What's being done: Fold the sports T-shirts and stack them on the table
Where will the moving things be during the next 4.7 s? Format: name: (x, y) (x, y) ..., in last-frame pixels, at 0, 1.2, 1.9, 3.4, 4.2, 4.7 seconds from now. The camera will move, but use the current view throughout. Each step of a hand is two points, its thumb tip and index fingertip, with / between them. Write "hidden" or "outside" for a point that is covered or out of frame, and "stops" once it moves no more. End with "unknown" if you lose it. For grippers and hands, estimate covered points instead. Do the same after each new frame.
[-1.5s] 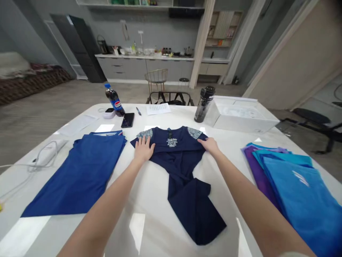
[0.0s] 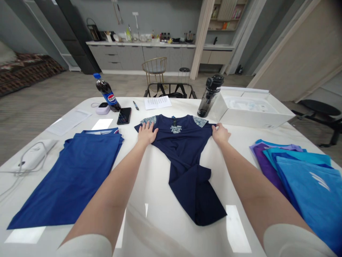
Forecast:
navy T-shirt with patterned shoulders: (183, 158) (175, 186) (179, 189) (185, 203) (180, 188) (180, 175)
left hand: (157, 129)/(152, 123) (121, 230)/(122, 215) outside/(167, 248) (136, 253)/(145, 250) (147, 126)/(146, 126) (174, 128)/(173, 127)
right hand: (214, 126)/(216, 126) (208, 234)/(205, 222) outside/(214, 250) (236, 245)/(238, 244) (210, 129)/(213, 130) (210, 128)/(213, 127)

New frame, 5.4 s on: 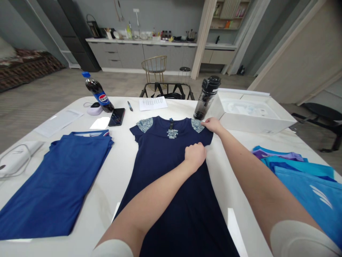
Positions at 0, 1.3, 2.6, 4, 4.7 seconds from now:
navy T-shirt with patterned shoulders: (172, 171) (161, 185) (151, 197) (159, 183) (172, 188)
left hand: (202, 148)/(200, 149) (165, 163)/(173, 161) outside (141, 147)/(141, 147) (164, 165)/(164, 159)
right hand: (198, 123)/(204, 125) (179, 181)/(185, 182) outside (143, 118)/(144, 118) (174, 133)/(176, 127)

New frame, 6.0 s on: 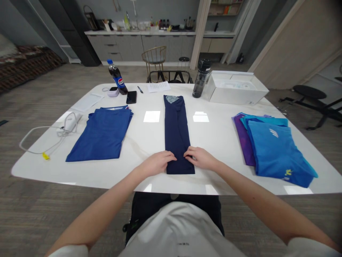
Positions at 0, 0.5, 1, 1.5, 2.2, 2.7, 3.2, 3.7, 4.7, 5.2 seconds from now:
navy T-shirt with patterned shoulders: (177, 132) (178, 133) (179, 141) (176, 105) (175, 115) (176, 116) (174, 113) (175, 117) (180, 155) (203, 162)
left hand: (166, 162)/(178, 163) (168, 167)/(173, 169) (167, 170)/(173, 172) (170, 98)/(170, 98) (173, 108)/(174, 104) (175, 114)/(175, 109) (175, 121)/(176, 114) (171, 136)/(172, 128) (173, 131)/(167, 130) (189, 135)/(187, 135)
right hand: (187, 156)/(183, 157) (195, 166)/(189, 168) (195, 174)/(191, 175) (188, 99)/(188, 103) (176, 106)/(175, 103) (176, 109)/(178, 105) (176, 118)/(177, 114) (182, 133)/(183, 126) (187, 133)/(193, 135) (211, 143)/(211, 146)

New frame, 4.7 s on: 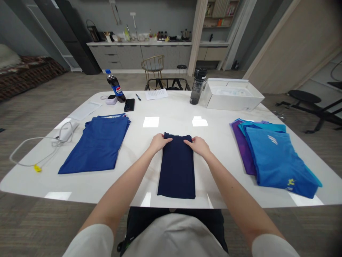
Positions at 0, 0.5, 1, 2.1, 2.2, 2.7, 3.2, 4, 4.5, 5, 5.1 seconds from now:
navy T-shirt with patterned shoulders: (177, 166) (185, 169) (314, 185) (276, 151) stops
royal blue polo shirt with striped trim: (99, 143) (99, 143) (99, 143) (99, 143) (99, 143) (108, 143) (99, 141) (175, 153) (185, 163) (178, 158) (173, 155)
left hand: (171, 139)/(165, 138) (186, 144)/(184, 144) outside/(333, 153) (143, 148)/(146, 145) (123, 147)/(125, 142) (103, 126)/(104, 126) (135, 126)/(138, 126) (168, 129)/(161, 124) (189, 125)/(186, 122) (151, 123)/(153, 123) (143, 127)/(142, 124)
right hand: (185, 141)/(191, 143) (209, 152)/(209, 155) outside (170, 150)/(168, 153) (155, 152)/(154, 153) (134, 144)/(137, 145) (160, 130)/(161, 132) (197, 173)/(192, 166) (192, 179)/(194, 179) (182, 154)/(187, 160) (174, 163)/(177, 163)

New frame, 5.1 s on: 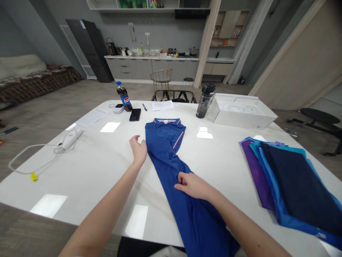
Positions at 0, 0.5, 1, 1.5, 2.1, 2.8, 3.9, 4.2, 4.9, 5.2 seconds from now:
royal blue polo shirt with striped trim: (176, 175) (175, 177) (169, 174) (164, 171) (175, 173) (175, 171) (180, 164) (182, 164) (180, 172) (165, 180)
left hand: (146, 140)/(146, 136) (174, 136)/(173, 138) (105, 143)/(105, 143) (135, 145)/(131, 139) (138, 145)/(132, 139) (156, 134)/(153, 129) (167, 125)/(164, 121) (175, 146)/(175, 141) (167, 196)/(176, 199) (113, 221)/(122, 225)
right hand: (176, 184)/(180, 185) (179, 180)/(180, 184) (166, 142)/(167, 143) (154, 139)/(156, 139) (228, 152)/(229, 146) (192, 137)/(198, 132) (195, 126)/(199, 123) (191, 150)/(193, 150) (183, 217)/(181, 212) (198, 225)/(195, 217)

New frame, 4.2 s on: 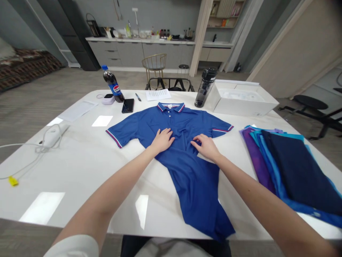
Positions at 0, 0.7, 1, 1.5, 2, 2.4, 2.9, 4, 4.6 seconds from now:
royal blue polo shirt with striped trim: (182, 156) (183, 166) (166, 176) (168, 172) (174, 166) (177, 164) (176, 164) (174, 165) (173, 155)
left hand: (174, 137)/(174, 132) (170, 191)/(180, 193) (113, 222)/(123, 224) (160, 213)/(163, 203) (169, 236)/(175, 211) (154, 177)/(151, 160) (157, 146)/(155, 136) (155, 120)/(152, 116) (148, 109)/(147, 109)
right hand: (192, 141)/(193, 141) (190, 215)/(186, 208) (203, 217)/(200, 209) (202, 229)/(203, 222) (273, 233)/(278, 241) (212, 188)/(213, 170) (199, 153)/(199, 144) (194, 119)/(196, 117) (194, 110)/(196, 111)

